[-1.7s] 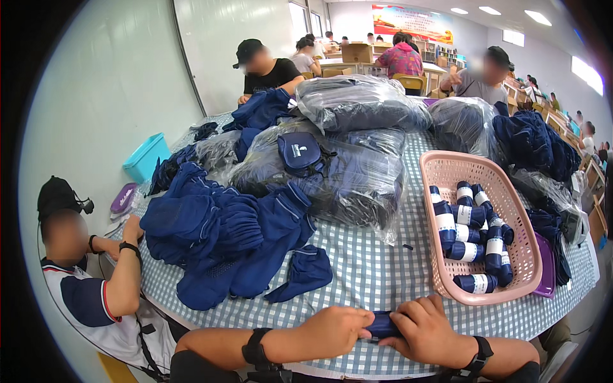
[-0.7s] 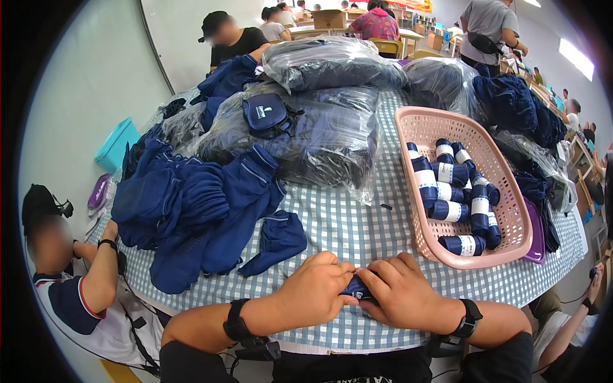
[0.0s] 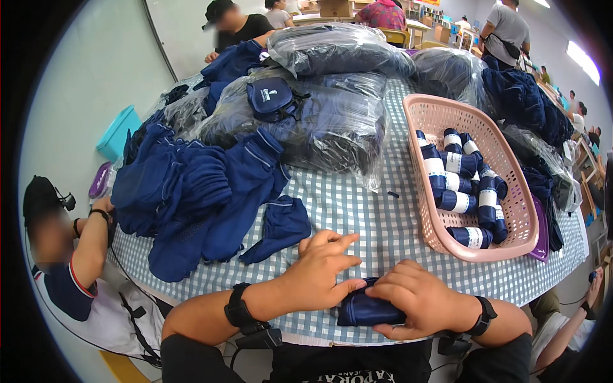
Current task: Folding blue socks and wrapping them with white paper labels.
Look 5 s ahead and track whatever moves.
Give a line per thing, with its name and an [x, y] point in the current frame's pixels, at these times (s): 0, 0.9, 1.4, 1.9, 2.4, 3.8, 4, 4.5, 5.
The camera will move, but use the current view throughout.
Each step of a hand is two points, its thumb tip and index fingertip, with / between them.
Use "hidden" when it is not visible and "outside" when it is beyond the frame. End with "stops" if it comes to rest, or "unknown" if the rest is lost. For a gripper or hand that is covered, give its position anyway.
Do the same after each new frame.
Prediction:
navy blue sock and pouch bundle: [369, 306] [358, 261] [356, 262] [359, 260] [360, 256] stops
left hand: [358, 286]/[357, 264] [337, 228]/[333, 219] [323, 276]/[318, 268] [337, 284]/[327, 265] [337, 278]/[331, 273] [332, 303]/[352, 287] [330, 302]/[349, 286] [330, 307]/[347, 278] [335, 297]/[347, 284]
right hand: [378, 326]/[371, 291] [371, 312]/[363, 286] [373, 306]/[366, 276] [371, 306]/[358, 279] [372, 284]/[371, 255] [368, 295]/[367, 271] [368, 295]/[369, 271] [370, 293]/[371, 271] [372, 289]/[377, 266]

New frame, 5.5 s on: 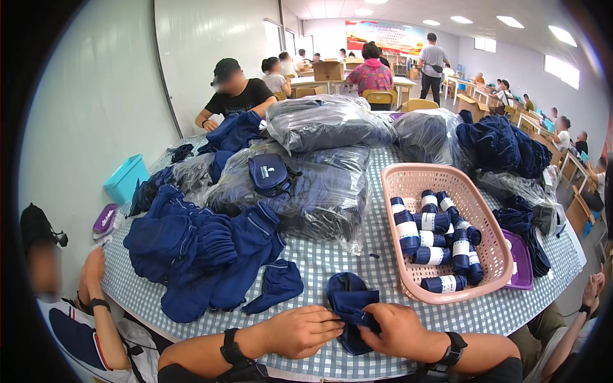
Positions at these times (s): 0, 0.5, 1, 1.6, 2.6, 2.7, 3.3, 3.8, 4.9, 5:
left hand: [324, 342]/[341, 331] [320, 351]/[342, 335] [314, 357]/[335, 342] [314, 357]/[347, 338] [321, 344]/[339, 334] [321, 345]/[340, 335] [318, 350]/[336, 339] [320, 351]/[333, 339] [339, 353]/[349, 335] [344, 357]/[352, 334]
right hand: [360, 331]/[365, 312] [358, 339]/[358, 320] [358, 345]/[353, 326] [364, 340]/[348, 330] [366, 346]/[364, 342] [366, 346]/[364, 342] [365, 345]/[342, 332] [363, 348]/[353, 336] [361, 343]/[351, 326] [362, 344]/[352, 326]

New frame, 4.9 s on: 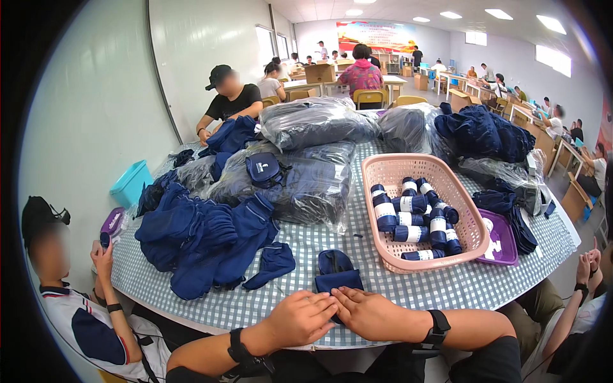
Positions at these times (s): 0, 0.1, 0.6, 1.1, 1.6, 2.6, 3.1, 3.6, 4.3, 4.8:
navy blue sock and pouch bundle: [338, 282] [337, 282] [339, 284] [340, 285] [341, 283] [343, 287] stops
left hand: [329, 324]/[336, 306] [334, 329]/[339, 305] [341, 327]/[338, 307] [343, 329]/[338, 309] [335, 321]/[339, 308] [337, 323]/[335, 312] [339, 330]/[338, 309] [338, 309]/[324, 273] [330, 295]/[325, 279] [330, 300]/[331, 294]
right hand: [349, 316]/[339, 299] [350, 316]/[341, 299] [361, 320]/[346, 305] [355, 323]/[347, 305] [355, 318]/[350, 303] [356, 323]/[349, 313] [356, 330]/[354, 318] [353, 329]/[362, 320] [357, 326]/[356, 313] [359, 320]/[353, 309]

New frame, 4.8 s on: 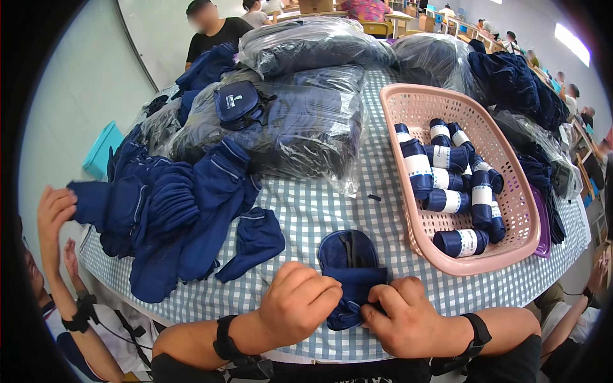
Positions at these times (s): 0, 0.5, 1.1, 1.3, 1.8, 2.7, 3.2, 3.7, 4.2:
navy blue sock and pouch bundle: [351, 282] [352, 281] [349, 282] [350, 281] [348, 278] [348, 277] [350, 285] [352, 286] [352, 296]
left hand: [334, 296]/[337, 289] [349, 348]/[357, 313] [342, 328]/[336, 321] [341, 320]/[335, 317] [339, 305]/[329, 304] [339, 310]/[339, 300] [340, 311]/[338, 301] [338, 303]/[337, 299] [339, 318]/[335, 310]
right hand: [373, 324]/[366, 309] [372, 328]/[365, 313] [367, 326]/[367, 311] [363, 319]/[371, 310] [366, 316]/[366, 303] [363, 306]/[367, 289] [369, 295]/[374, 293] [364, 318]/[369, 298] [364, 328]/[368, 305]

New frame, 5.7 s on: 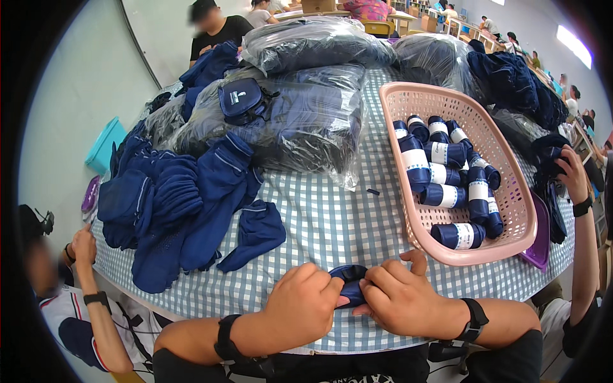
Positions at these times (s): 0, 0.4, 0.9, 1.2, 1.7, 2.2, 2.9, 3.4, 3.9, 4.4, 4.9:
navy blue sock and pouch bundle: [350, 287] [349, 287] [348, 293] [345, 302] [349, 330] [364, 363] [376, 343] [378, 337] [386, 327] [382, 312] [385, 318]
left hand: [338, 301]/[340, 282] [340, 309]/[342, 282] [336, 305]/[334, 286] [338, 307]/[334, 295] [340, 336]/[340, 327] [358, 375]/[353, 365] [371, 357]/[415, 368] [375, 351]/[409, 358] [372, 327]/[401, 326] [365, 314]/[397, 319] [361, 313]/[397, 316]
right hand: [358, 311]/[369, 290] [357, 306]/[371, 292] [356, 302]/[359, 279] [347, 348]/[353, 292] [350, 339]/[362, 323] [374, 351]/[378, 349] [367, 364]/[379, 346] [371, 377]/[372, 328] [409, 339]/[365, 313] [414, 245]/[362, 286] [395, 337]/[403, 309]

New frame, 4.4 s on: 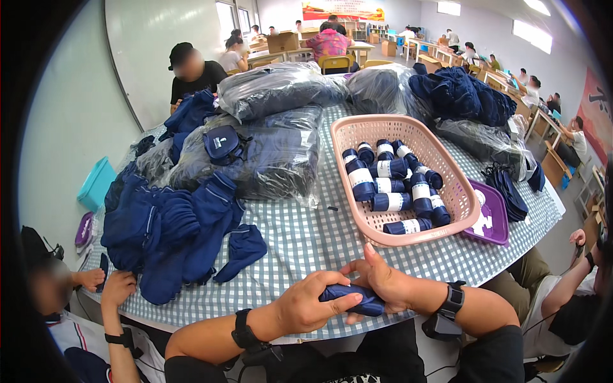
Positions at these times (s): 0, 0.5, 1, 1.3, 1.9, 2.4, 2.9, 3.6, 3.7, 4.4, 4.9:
left hand: [338, 304]/[363, 299] [335, 304]/[363, 299] [338, 310]/[360, 299] [340, 310]/[360, 298] [339, 312]/[356, 293] [332, 305]/[352, 283] [326, 306]/[352, 293] [333, 307]/[356, 294] [332, 306]/[356, 293] [338, 308]/[358, 290] [344, 311]/[360, 292]
right hand: [365, 239]/[334, 284] [363, 314]/[365, 290] [363, 313]/[363, 300] [365, 312]/[364, 301] [366, 303]/[367, 294] [358, 305]/[363, 299] [378, 347]/[384, 337] [421, 378]/[419, 379] [421, 375]/[418, 376] [405, 358]/[403, 360] [404, 358]/[402, 361]

